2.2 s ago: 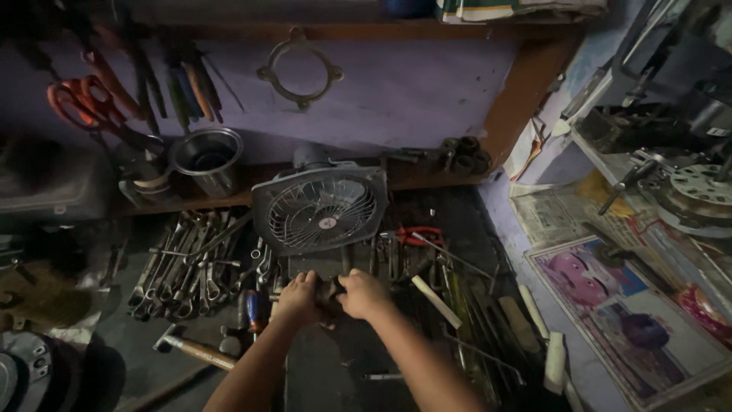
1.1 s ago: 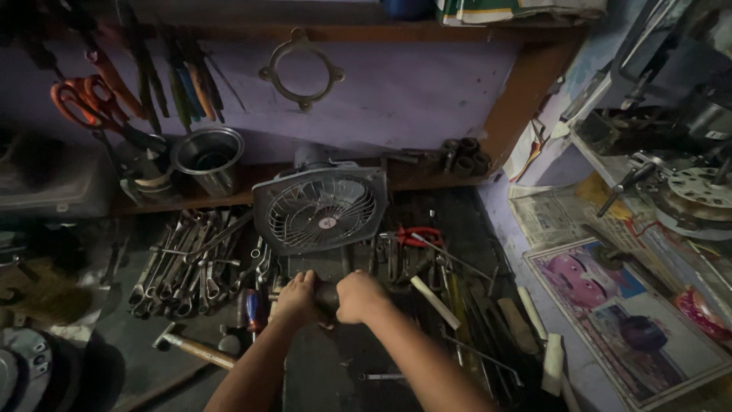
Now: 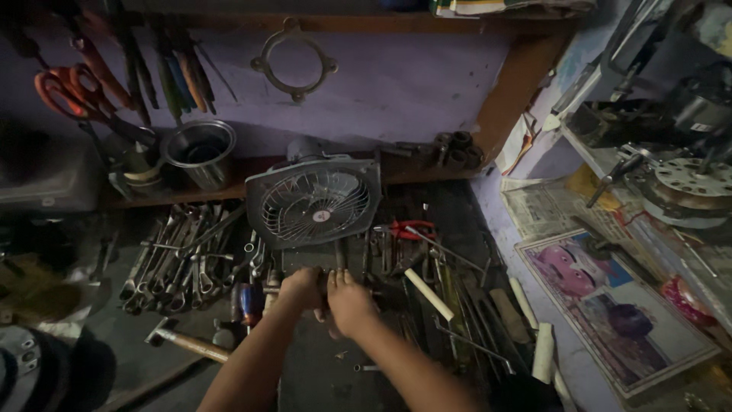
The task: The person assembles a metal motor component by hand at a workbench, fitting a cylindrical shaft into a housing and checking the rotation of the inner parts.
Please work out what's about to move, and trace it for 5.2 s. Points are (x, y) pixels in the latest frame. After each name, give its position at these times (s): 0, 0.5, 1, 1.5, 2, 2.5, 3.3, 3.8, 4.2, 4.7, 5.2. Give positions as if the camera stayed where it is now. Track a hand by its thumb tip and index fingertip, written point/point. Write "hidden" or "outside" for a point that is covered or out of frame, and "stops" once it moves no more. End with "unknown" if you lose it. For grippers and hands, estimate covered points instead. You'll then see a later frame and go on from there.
right hand: (336, 302)/(336, 270) (337, 348)/(325, 278) (324, 317)/(329, 262) (327, 309)/(328, 268) (328, 315)/(325, 267) (327, 321)/(329, 276) (330, 317)/(328, 270) (329, 316)/(329, 271) (327, 315)/(336, 273) (342, 327)/(325, 281) (321, 319)/(322, 271)

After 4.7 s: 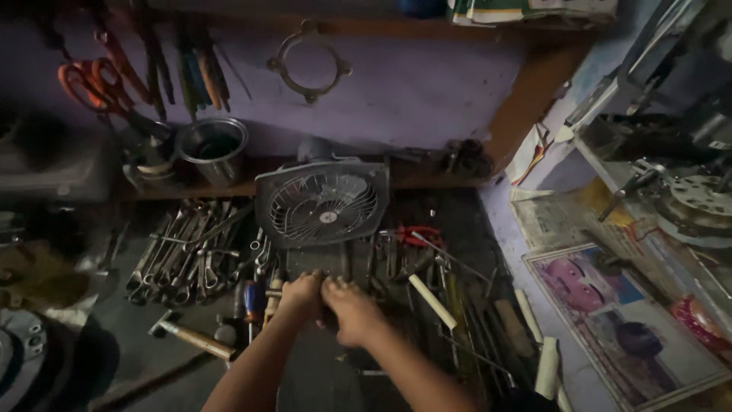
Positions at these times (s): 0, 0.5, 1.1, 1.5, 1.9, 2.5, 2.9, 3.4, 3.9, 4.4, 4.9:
left hand: (322, 321)/(321, 278) (321, 323)/(322, 275) (320, 320)/(320, 275) (316, 312)/(319, 274) (320, 314)/(317, 275) (316, 317)/(318, 277) (320, 315)/(316, 278) (320, 311)/(313, 277) (323, 310)/(313, 278) (321, 306)/(313, 276) (321, 302)/(311, 271)
right hand: (345, 328)/(330, 281) (324, 319)/(327, 270) (335, 321)/(329, 270) (335, 318)/(328, 270) (326, 316)/(330, 273) (342, 328)/(331, 279) (346, 321)/(340, 272) (345, 320)/(333, 271) (339, 317)/(330, 268) (341, 319)/(331, 270) (332, 320)/(315, 274)

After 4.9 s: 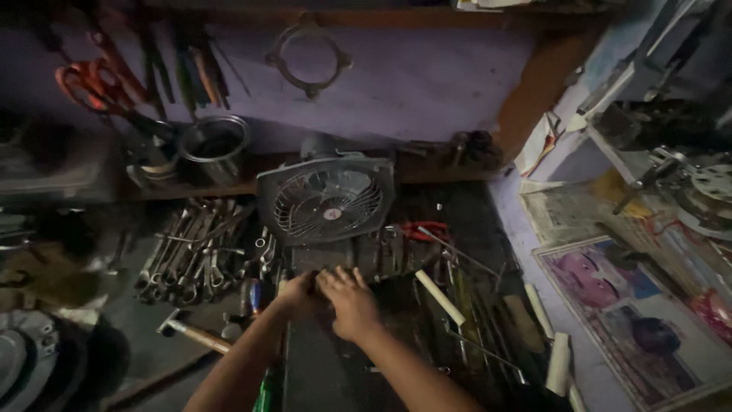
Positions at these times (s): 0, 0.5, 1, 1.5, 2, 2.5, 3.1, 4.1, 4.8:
left hand: (331, 298)/(320, 267) (334, 311)/(321, 272) (333, 313)/(318, 270) (335, 317)/(321, 276) (332, 329)/(325, 282) (332, 330)/(322, 290) (333, 329)/(320, 286) (329, 331)/(317, 290) (331, 329)/(315, 283)
right hand: (342, 316)/(324, 271) (350, 307)/(340, 266) (348, 323)/(325, 281) (356, 310)/(346, 265) (340, 320)/(328, 278) (342, 321)/(335, 277) (338, 325)/(332, 280) (350, 316)/(342, 276) (348, 315)/(335, 281)

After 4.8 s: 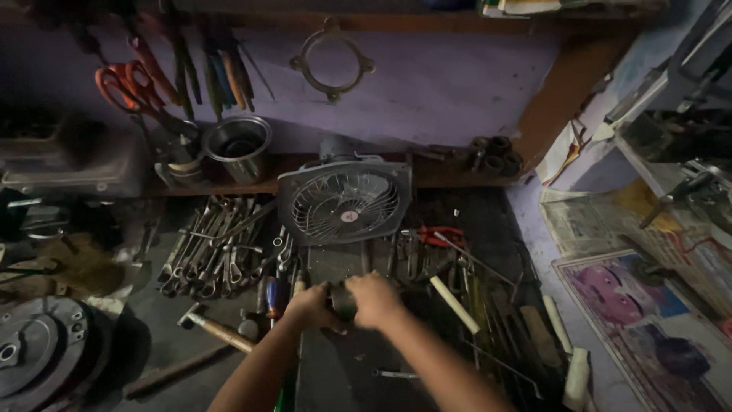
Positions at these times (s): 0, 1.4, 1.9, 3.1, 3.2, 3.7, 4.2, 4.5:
right hand: (358, 320)/(346, 286) (359, 282)/(355, 281) (347, 293)/(346, 289) (365, 285)/(362, 284) (351, 301)/(347, 298) (342, 311)/(336, 301) (357, 297)/(354, 286) (346, 310)/(342, 299)

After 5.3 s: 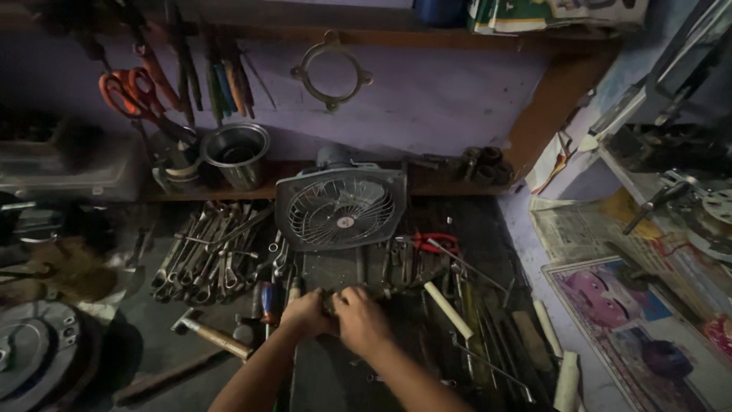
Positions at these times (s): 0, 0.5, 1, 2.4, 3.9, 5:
right hand: (343, 311)/(336, 296) (329, 314)/(332, 312) (340, 299)/(341, 291) (321, 298)/(323, 296) (346, 292)/(348, 296) (373, 363)/(351, 296)

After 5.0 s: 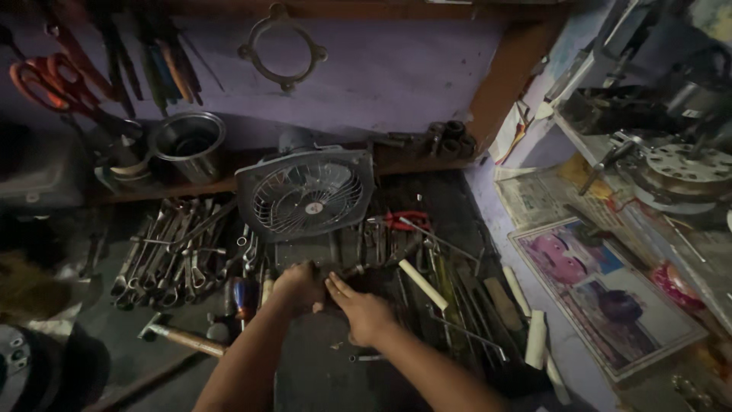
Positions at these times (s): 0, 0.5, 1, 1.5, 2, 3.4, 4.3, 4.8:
left hand: (318, 307)/(312, 274) (334, 305)/(325, 275) (325, 306)/(314, 275) (323, 306)/(321, 272) (326, 297)/(316, 268) (327, 293)/(316, 262) (315, 307)/(313, 268) (319, 307)/(311, 264)
right hand: (357, 337)/(330, 276) (350, 298)/(338, 251) (345, 301)/(327, 261) (334, 308)/(331, 259) (339, 295)/(330, 274) (343, 290)/(331, 259) (361, 315)/(334, 269) (321, 304)/(327, 254)

